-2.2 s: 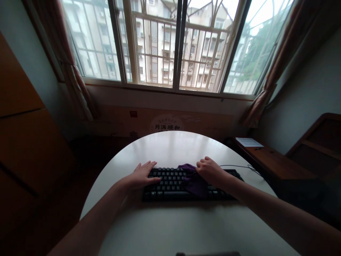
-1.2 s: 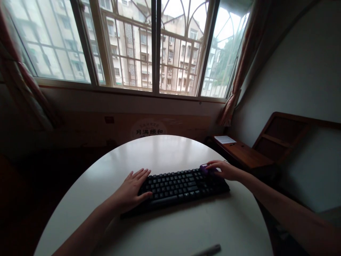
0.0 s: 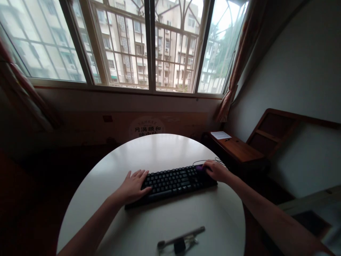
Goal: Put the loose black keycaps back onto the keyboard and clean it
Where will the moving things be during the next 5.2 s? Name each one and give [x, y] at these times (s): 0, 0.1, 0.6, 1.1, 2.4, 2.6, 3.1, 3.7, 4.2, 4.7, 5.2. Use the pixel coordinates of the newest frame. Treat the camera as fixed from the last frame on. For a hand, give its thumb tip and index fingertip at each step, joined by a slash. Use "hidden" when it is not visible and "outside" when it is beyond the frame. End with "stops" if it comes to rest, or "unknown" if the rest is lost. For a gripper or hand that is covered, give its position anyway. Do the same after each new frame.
purple cleaning cloth: [202, 169] [199, 172] [201, 175] [200, 169] [209, 181] [216, 183] [211, 174] [208, 170] [198, 184] [203, 181] [201, 178]
left hand: [151, 188]/[149, 172] [157, 185]/[154, 170] [165, 188]/[163, 172] stops
right hand: [207, 170]/[204, 168] [204, 173]/[199, 170] [204, 175]/[204, 177] [202, 168]/[200, 163] [217, 189]/[207, 179] [221, 188]/[213, 178] [215, 183]/[210, 176] [210, 172]/[207, 164] [200, 189]/[196, 180] [207, 182]/[202, 175] [206, 181]/[200, 180]

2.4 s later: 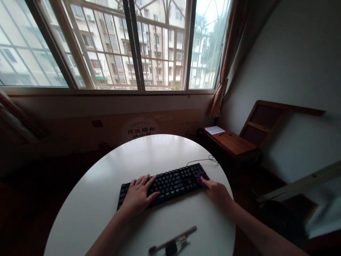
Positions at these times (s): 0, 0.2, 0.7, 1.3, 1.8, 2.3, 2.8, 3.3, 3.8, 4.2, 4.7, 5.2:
purple cleaning cloth: [202, 179] [208, 181] [204, 172] [200, 169] [190, 184] [195, 181] [193, 178] [190, 172] [184, 169] [147, 176] [124, 196] [117, 227]
left hand: [157, 192]/[155, 177] [157, 192]/[156, 176] [157, 191]/[156, 176] [158, 191]/[156, 176] [158, 192]/[156, 176] [158, 192]/[156, 176] [158, 193]/[156, 176] [158, 193]/[156, 177] [157, 190]/[155, 176] [109, 180]/[113, 177] [128, 186]/[129, 188] [128, 184]/[129, 185]
right hand: [209, 187]/[200, 177] [213, 185]/[205, 176] [208, 181]/[203, 174] [203, 170]/[199, 163] [193, 189]/[189, 180] [199, 181]/[194, 175] [198, 180]/[193, 179] [195, 174]/[192, 175] [190, 170]/[185, 167] [152, 178]/[143, 178] [125, 199]/[124, 200] [122, 231]/[116, 239]

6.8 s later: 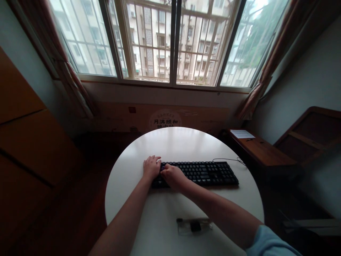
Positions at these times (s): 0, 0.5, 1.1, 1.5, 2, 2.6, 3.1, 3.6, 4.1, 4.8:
purple cleaning cloth: [162, 171] [210, 176] [160, 167] [186, 172] [199, 166] [164, 162] [199, 160] [238, 168] [218, 170] [219, 158]
left hand: [160, 161]/[160, 158] [160, 161]/[158, 155] [156, 159]/[157, 158] [159, 160]/[157, 156] [158, 159]/[158, 156] [167, 168]/[163, 152] [168, 169]/[167, 160] [163, 169]/[162, 161] [174, 171]/[171, 159] [163, 169]/[164, 163]
right hand: [162, 174]/[162, 176] [211, 174]/[210, 177] [159, 167]/[158, 169] [190, 169]/[188, 170] [199, 163]/[199, 165] [166, 163]/[164, 163] [203, 162]/[201, 163] [241, 163]/[239, 163] [225, 177]/[220, 171] [221, 159]/[217, 155]

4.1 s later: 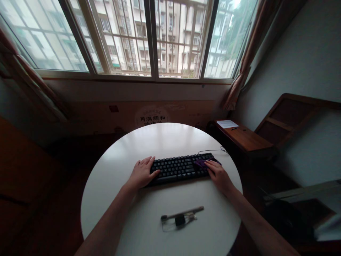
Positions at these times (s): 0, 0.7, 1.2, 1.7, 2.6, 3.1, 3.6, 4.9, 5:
purple cleaning cloth: [201, 164] [201, 153] [140, 168] [182, 158] [221, 172] [191, 181] [133, 200] [126, 194] [125, 196]
left hand: [158, 170]/[155, 158] [146, 171]/[147, 163] [154, 183]/[157, 171] [154, 183]/[156, 171] [154, 181]/[156, 170] [152, 180]/[158, 170] unknown
right hand: [208, 169]/[203, 163] [202, 153]/[199, 149] [144, 165]/[136, 167] [190, 157]/[187, 159] [228, 175]/[219, 173] [196, 179]/[194, 182] [146, 197]/[142, 196] [142, 193]/[135, 197] [144, 188]/[134, 195]

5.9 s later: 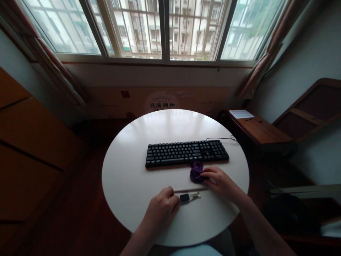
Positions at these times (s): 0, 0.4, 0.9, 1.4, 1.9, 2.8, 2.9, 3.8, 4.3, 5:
purple cleaning cloth: [197, 173] [200, 192] stops
black wire keycap puller: [184, 198] [183, 200] [180, 192] [158, 132] [168, 136] [155, 145] [149, 149] [147, 157] [148, 156] [144, 163]
left hand: [175, 203]/[178, 205] [173, 201]/[176, 204] [175, 192]/[175, 197] [146, 150]/[141, 146] [170, 158]/[171, 149] [170, 176]/[172, 163] [170, 177]/[172, 164] [157, 181]/[163, 170] [138, 167]/[140, 165] [143, 172]/[142, 165]
right hand: [205, 181]/[201, 176] [208, 186]/[202, 183] [180, 208]/[180, 198] [152, 130]/[156, 133] [163, 133]/[167, 136] [150, 143]/[154, 147] [146, 146]/[149, 151] [142, 161]/[144, 161] [143, 161]/[145, 161] [142, 169]/[143, 166]

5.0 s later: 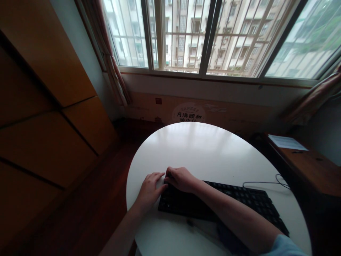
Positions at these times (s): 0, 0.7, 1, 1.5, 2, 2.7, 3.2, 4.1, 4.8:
black wire keycap puller: [169, 174] [172, 171] [178, 165] [176, 164] [197, 158] [198, 156] [198, 155] [188, 165] [184, 166]
black keycap: hidden [167, 176] [170, 170] [170, 165] [176, 142] [178, 142] stops
left hand: [166, 184]/[166, 175] [166, 184]/[166, 175] [165, 184]/[166, 175] [173, 166]/[173, 164] [178, 143]/[177, 144] [178, 142]/[178, 144] [175, 137]/[174, 138] [177, 163]/[180, 165] [175, 166]/[178, 168]
right hand: [166, 180]/[167, 177] [167, 175]/[169, 174] [172, 166]/[174, 169] [171, 167]/[173, 166] [192, 156]/[194, 157] [194, 154]/[194, 158] [195, 154]/[196, 157] [185, 163]/[185, 167] [178, 168]/[180, 171]

